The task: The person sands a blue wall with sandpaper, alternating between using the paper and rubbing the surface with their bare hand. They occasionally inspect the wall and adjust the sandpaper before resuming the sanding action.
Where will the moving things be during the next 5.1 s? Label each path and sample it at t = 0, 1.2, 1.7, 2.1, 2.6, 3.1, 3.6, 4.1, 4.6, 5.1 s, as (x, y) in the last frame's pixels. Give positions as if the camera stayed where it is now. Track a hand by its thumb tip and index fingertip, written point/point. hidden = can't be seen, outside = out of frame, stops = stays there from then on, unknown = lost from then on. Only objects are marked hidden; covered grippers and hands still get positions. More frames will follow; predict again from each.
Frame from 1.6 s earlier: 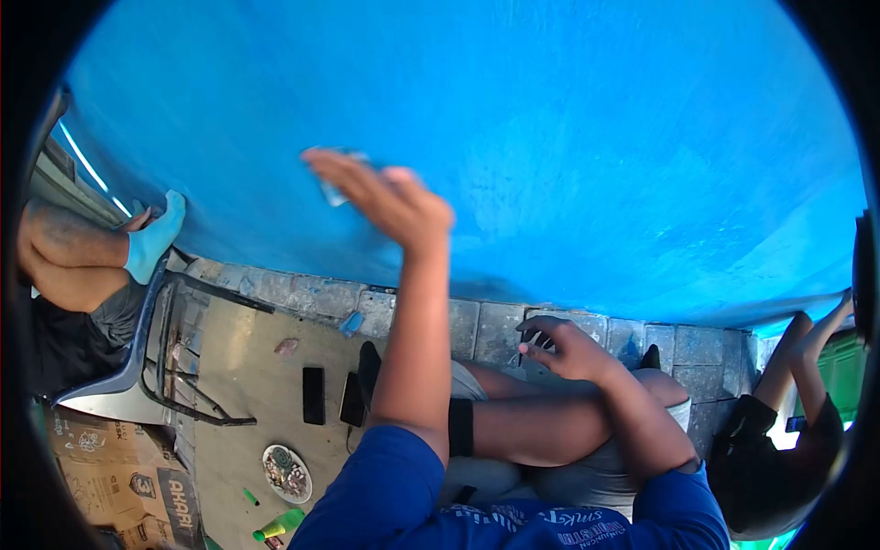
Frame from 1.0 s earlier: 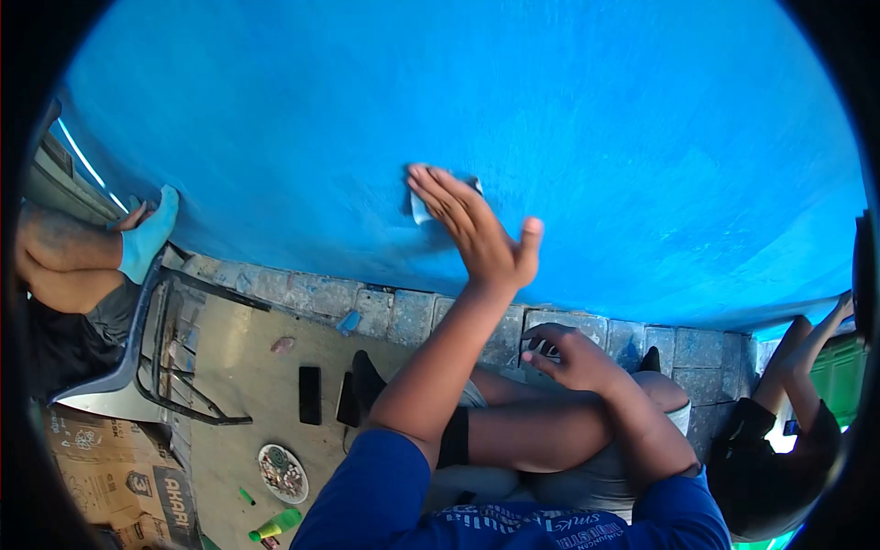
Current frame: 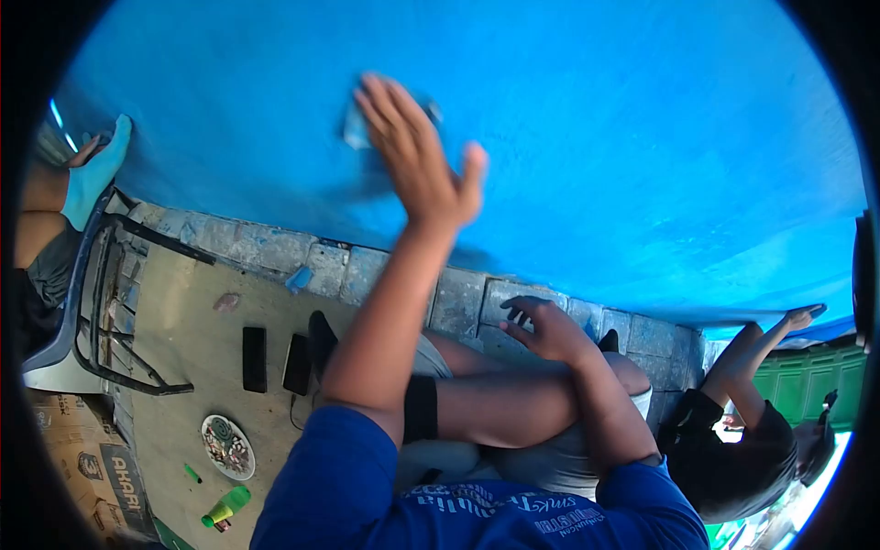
worn gray-blue sandpaper piece: (386, 121) (371, 103) (430, 133) (444, 110) (429, 120) (430, 121) (431, 122) (432, 124) (442, 113) (516, 146)
left hand: (489, 149)/(397, 82) (493, 117)/(369, 65) (515, 153)/(408, 95) (533, 135)/(422, 63) (523, 125)/(424, 60) unknown
right hand: (503, 325)/(509, 308) (506, 339)/(517, 312) (510, 320)/(508, 303) (635, 259)/(549, 255) (528, 341)/(500, 327) (507, 369)/(499, 338) (488, 405)/(485, 353) (489, 429)/(481, 369) stops

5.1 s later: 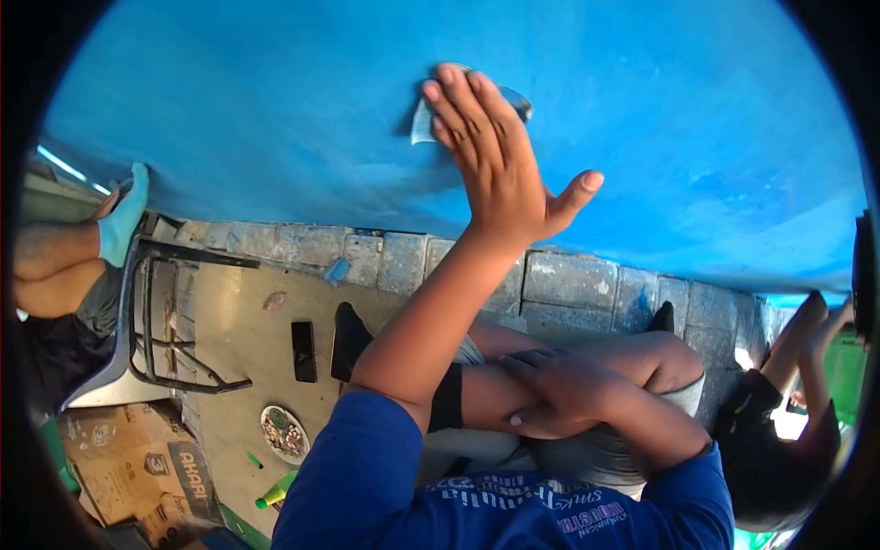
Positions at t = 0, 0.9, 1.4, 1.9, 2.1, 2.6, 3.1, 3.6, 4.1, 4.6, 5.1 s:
worn gray-blue sandpaper piece: (467, 110) (326, 97) (380, 93) (309, 74) (359, 113) (410, 106) (327, 82) (331, 114) (433, 140) (373, 122) (322, 110)
left hand: (564, 153)/(434, 59) (386, 96)/(320, 54) (431, 93)/(362, 45) (368, 66)/(300, 34) (401, 97)/(330, 69) (456, 110)/(403, 61) (408, 87)/(342, 46) (389, 110)/(328, 83) (458, 143)/(408, 99) (419, 116)/(363, 82) (383, 104)/(324, 73)
right hand: (516, 422)/(509, 357) (526, 412)/(521, 346) (531, 409)/(527, 339) (527, 407)/(522, 340) (529, 405)/(523, 338) (519, 401)/(517, 344) (515, 395)/(514, 347) (517, 372)/(523, 329) (511, 338)/(523, 314) (510, 333)/(521, 324) (513, 332)/(519, 324)

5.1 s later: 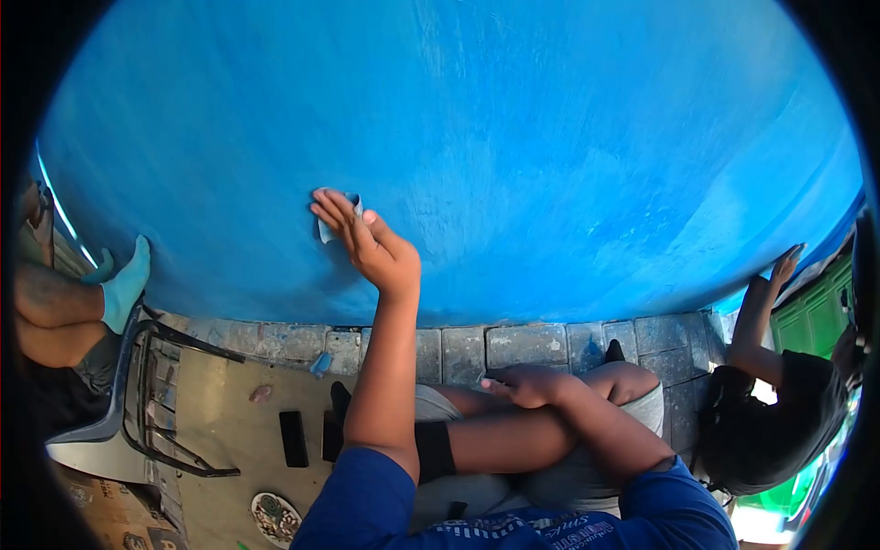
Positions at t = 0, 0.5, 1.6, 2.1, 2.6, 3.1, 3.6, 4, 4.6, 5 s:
worn gray-blue sandpaper piece: (338, 217) (389, 221) (400, 219) (427, 185) (423, 191) (421, 220) (439, 214) (386, 200) (318, 201) (309, 207)
left hand: (379, 215)/(338, 191) (424, 225)/(393, 193) (434, 227)/(402, 190) (363, 195)/(389, 129) (351, 201)/(384, 145) (331, 217)/(365, 160) (397, 230)/(453, 174) (404, 208)/(389, 170) (342, 206)/(325, 175) (356, 207)/(329, 182)
right hand: (483, 384)/(488, 383) (488, 380)/(498, 378) (484, 381)/(498, 378) (486, 383)/(498, 375) (486, 392)/(500, 375) (490, 415)/(498, 379) unknown

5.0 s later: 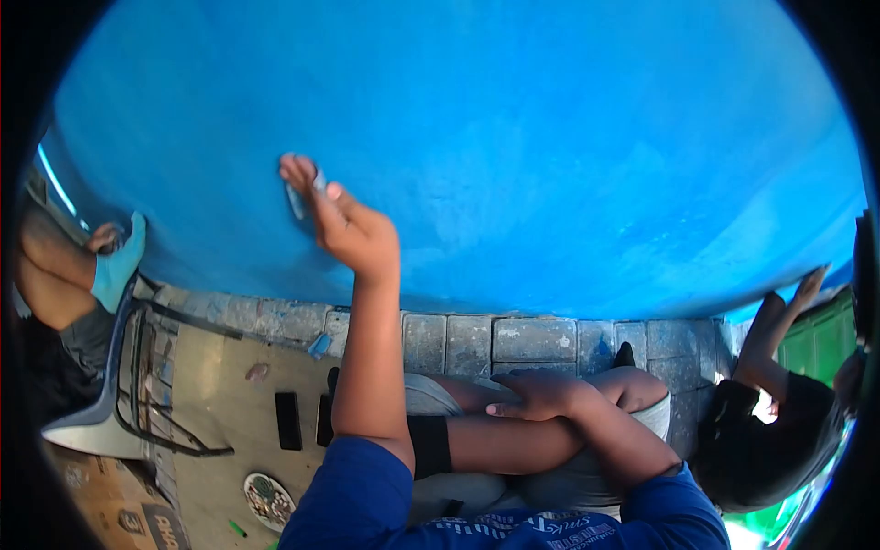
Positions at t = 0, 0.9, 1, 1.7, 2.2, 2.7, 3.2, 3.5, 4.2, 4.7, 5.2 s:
worn gray-blue sandpaper piece: (303, 186) hidden hidden hidden (386, 213) (512, 222) (527, 318) (533, 308) (565, 304) (685, 224) (710, 211)
right hand: (491, 410)/(501, 376) (619, 283)/(534, 288) (622, 282)/(540, 283) (543, 339)/(538, 303) (521, 335)/(524, 327) (549, 322)/(537, 339) (573, 324)/(545, 314) (575, 328)/(554, 301) (565, 326)/(560, 311) (674, 250)/(692, 209) (676, 232)/(704, 195)

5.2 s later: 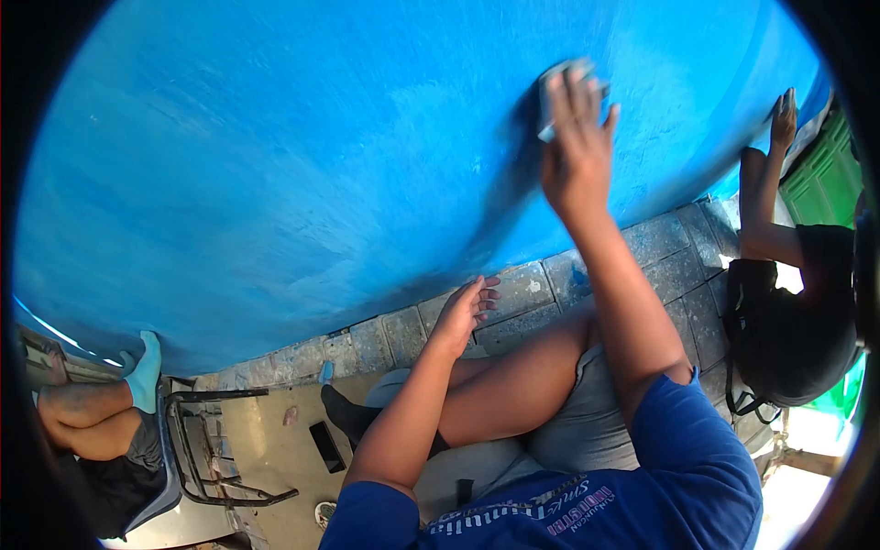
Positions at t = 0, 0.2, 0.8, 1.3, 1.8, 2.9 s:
worn gray-blue sandpaper piece: (569, 96) (538, 140) (627, 82) (616, 104) (644, 90) (602, 121)
left hand: (479, 277)/(497, 283) (478, 278)/(497, 284) (484, 281)/(500, 290) (488, 285)/(501, 291) (501, 294)/(509, 293) (401, 266)/(476, 252)
right hand: (548, 138)/(543, 85) (522, 171)/(516, 120) (591, 116)/(608, 71) (602, 128)/(612, 89) (610, 122)/(631, 82) (585, 145)/(592, 113)

